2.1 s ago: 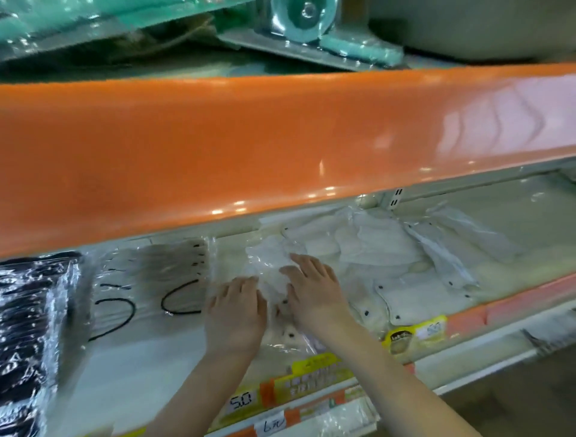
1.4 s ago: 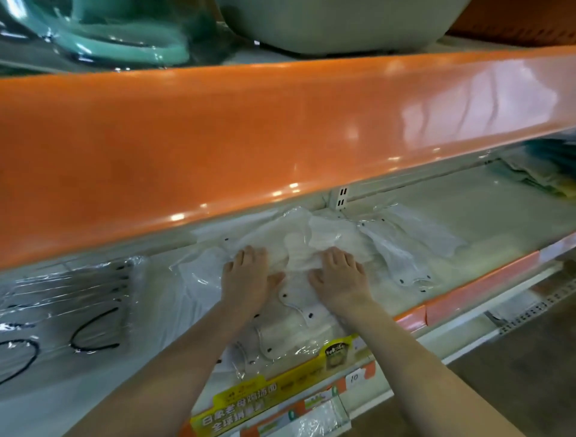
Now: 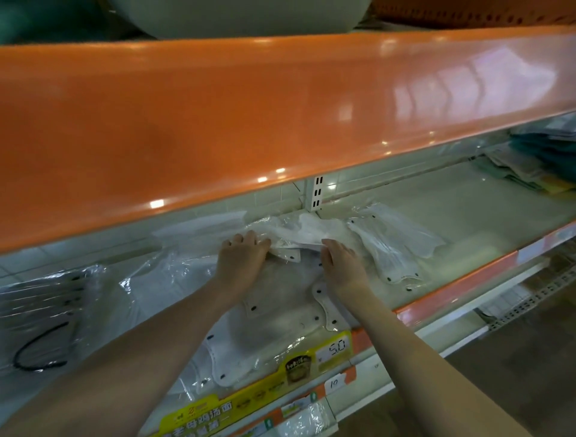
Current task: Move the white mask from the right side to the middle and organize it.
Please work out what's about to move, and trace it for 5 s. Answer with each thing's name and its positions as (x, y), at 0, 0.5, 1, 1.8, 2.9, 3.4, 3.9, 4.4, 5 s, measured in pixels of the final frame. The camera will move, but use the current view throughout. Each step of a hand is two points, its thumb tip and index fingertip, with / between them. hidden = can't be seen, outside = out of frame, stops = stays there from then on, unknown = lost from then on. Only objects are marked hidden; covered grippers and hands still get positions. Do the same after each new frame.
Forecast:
wrapped off-white mask with black ear loops: hidden (257, 247) (266, 244) (223, 288) (120, 318) (36, 363) outside (16, 368) (23, 359)
wrapped plain white mask: (306, 233) (326, 233) stops
left hand: (257, 262)/(259, 251) (219, 256)/(228, 256) (240, 252)/(238, 255) (245, 320)/(236, 279) (20, 355)/(30, 367) outside outside outside outside
right hand: (326, 249)/(321, 245) (286, 257)/(296, 229) (270, 246)/(270, 241) (271, 287)/(281, 264) (208, 320)/(183, 318) (83, 351)/(67, 354) outside (55, 348)/(29, 352) (23, 386)/(10, 378)

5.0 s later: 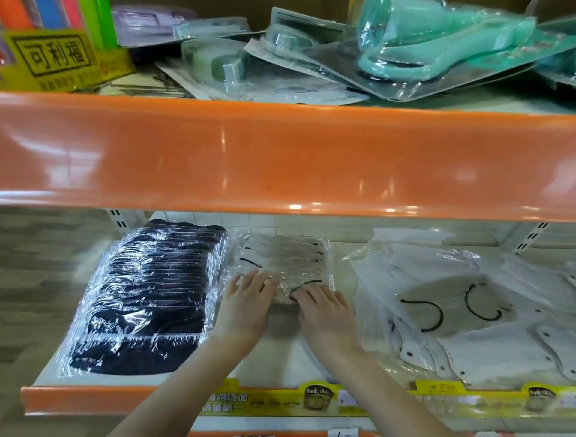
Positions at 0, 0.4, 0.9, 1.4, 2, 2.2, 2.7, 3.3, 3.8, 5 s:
wrapped off-white mask with black ear loops: (453, 306) (453, 306) (453, 306) (453, 306) (444, 309) (446, 310) (432, 302) (407, 300) (385, 332) (283, 302)
left hand: (252, 328)/(270, 295) (270, 325)/(268, 317) (282, 313)/(274, 310) (385, 327)/(383, 320) (440, 353)/(420, 335) (452, 336)/(435, 334) (390, 299)/(387, 291) (407, 314)/(411, 305) (391, 335)/(401, 297) (265, 315)/(274, 309)
right hand: (304, 309)/(295, 300) (295, 320)/(294, 310) (295, 317)/(291, 309) (420, 311)/(412, 306) (446, 347)/(437, 323) (453, 336)/(442, 332) (502, 319)/(495, 325) (454, 344)/(429, 327) (444, 320)/(423, 304) (312, 330)/(300, 312)

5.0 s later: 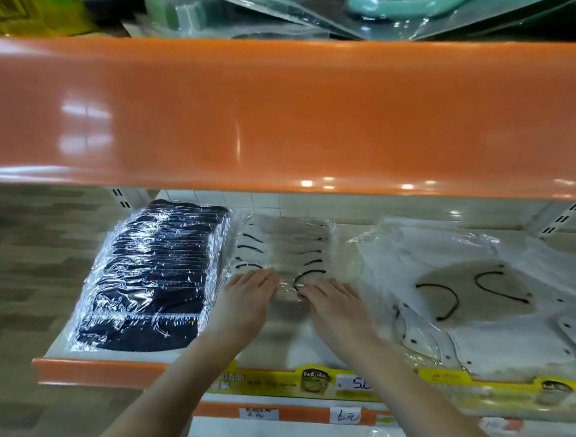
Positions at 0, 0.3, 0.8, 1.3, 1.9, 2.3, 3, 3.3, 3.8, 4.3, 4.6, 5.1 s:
wrapped off-white mask with black ear loops: (284, 285) (278, 281) (278, 272) (280, 264) stops
wrapped off-white mask with black ear loops: (468, 293) (468, 293) (468, 293) (468, 293) (468, 293) (467, 296) (469, 305) (456, 298) (403, 328) (342, 274) (298, 276) (281, 285)
left hand: (264, 297)/(274, 291) (290, 314)/(268, 300) (281, 301)/(262, 285) (321, 291)/(319, 280) (445, 321)/(434, 308) (467, 366)/(448, 327) (411, 299)/(414, 283) (463, 296)/(469, 304) (427, 325)/(418, 300) (353, 291)/(350, 263) (279, 278)/(289, 276) (277, 320)/(266, 314)
right hand: (313, 313)/(302, 295) (298, 309)/(295, 295) (291, 302)/(291, 287) (327, 302)/(322, 281) (471, 323)/(454, 293) (489, 344)/(480, 321) (537, 332)/(528, 335) (484, 336)/(479, 332) (459, 324)/(426, 296) (373, 272)/(357, 264) (325, 294)/(307, 276) (300, 340)/(292, 313)

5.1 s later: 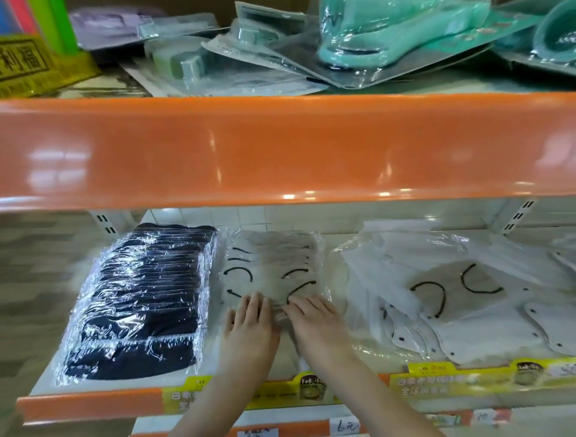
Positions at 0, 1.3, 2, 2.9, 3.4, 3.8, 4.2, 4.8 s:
wrapped off-white mask with black ear loops: (453, 289) (453, 289) (446, 298) (443, 277) (349, 293) (283, 292) (271, 301) (271, 303)
left hand: (271, 332)/(260, 328) (408, 333)/(404, 337) (443, 333)/(429, 331) (411, 278)/(405, 282) (324, 302)/(345, 290) (260, 300)/(272, 283) (257, 331)/(269, 315) (283, 335)/(280, 325)
right hand: (295, 350)/(286, 324) (440, 318)/(431, 308) (440, 343)/(443, 326) (502, 281)/(493, 265) (386, 308)/(374, 302) (314, 305)/(305, 292) (296, 324)/(296, 322) (306, 319)/(298, 313)

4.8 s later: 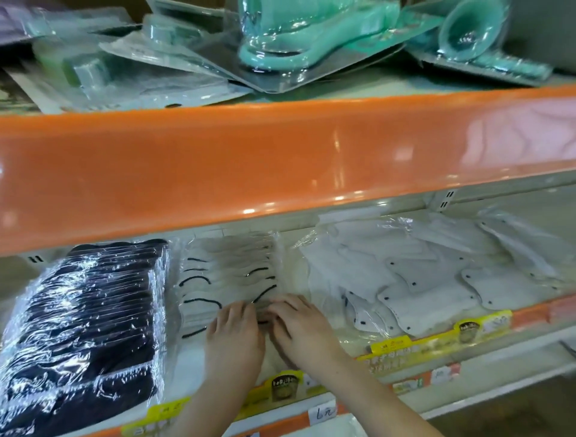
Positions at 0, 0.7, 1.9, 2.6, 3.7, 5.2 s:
wrapped off-white mask with black ear loops: hidden hidden hidden (345, 263) (378, 288) (242, 310)
wrapped plain white mask: (347, 266) (347, 266) (377, 248) (349, 246) (336, 256) (336, 256)
left hand: (252, 339)/(249, 329) (361, 295)/(354, 283) (386, 268)/(380, 269) (342, 244)/(332, 234) (377, 294)/(370, 290) (219, 332)/(227, 320)
right hand: (273, 320)/(265, 315) (379, 313)/(386, 298) (423, 285)/(418, 292) (391, 277)/(382, 275) (397, 298)/(399, 277) (282, 358)/(265, 330)

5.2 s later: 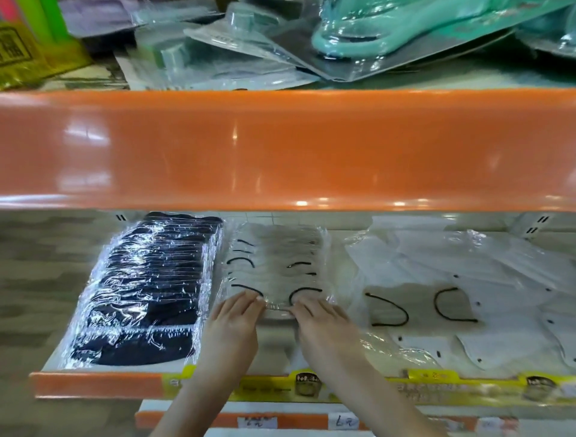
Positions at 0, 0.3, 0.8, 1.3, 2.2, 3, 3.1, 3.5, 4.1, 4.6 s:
wrapped off-white mask with black ear loops: (420, 306) (420, 306) (420, 306) (420, 306) (411, 310) (381, 287) (355, 279) (288, 296) (274, 303) (273, 301)
left hand: (252, 315)/(261, 305) (261, 340)/(257, 324) (266, 322)/(255, 313) (324, 319)/(326, 313) (377, 362)/(392, 330) (348, 301)/(360, 288) (325, 285)/(332, 280) (260, 303)/(270, 293) (263, 334)/(253, 319) (302, 316)/(301, 309)
right hand: (307, 355)/(295, 323) (286, 328)/(290, 322) (279, 340)/(286, 311) (356, 318)/(348, 306) (437, 327)/(430, 314) (416, 297)/(404, 285) (393, 290)/(378, 278) (315, 313)/(306, 303) (281, 349)/(290, 315) (328, 312)/(322, 301)

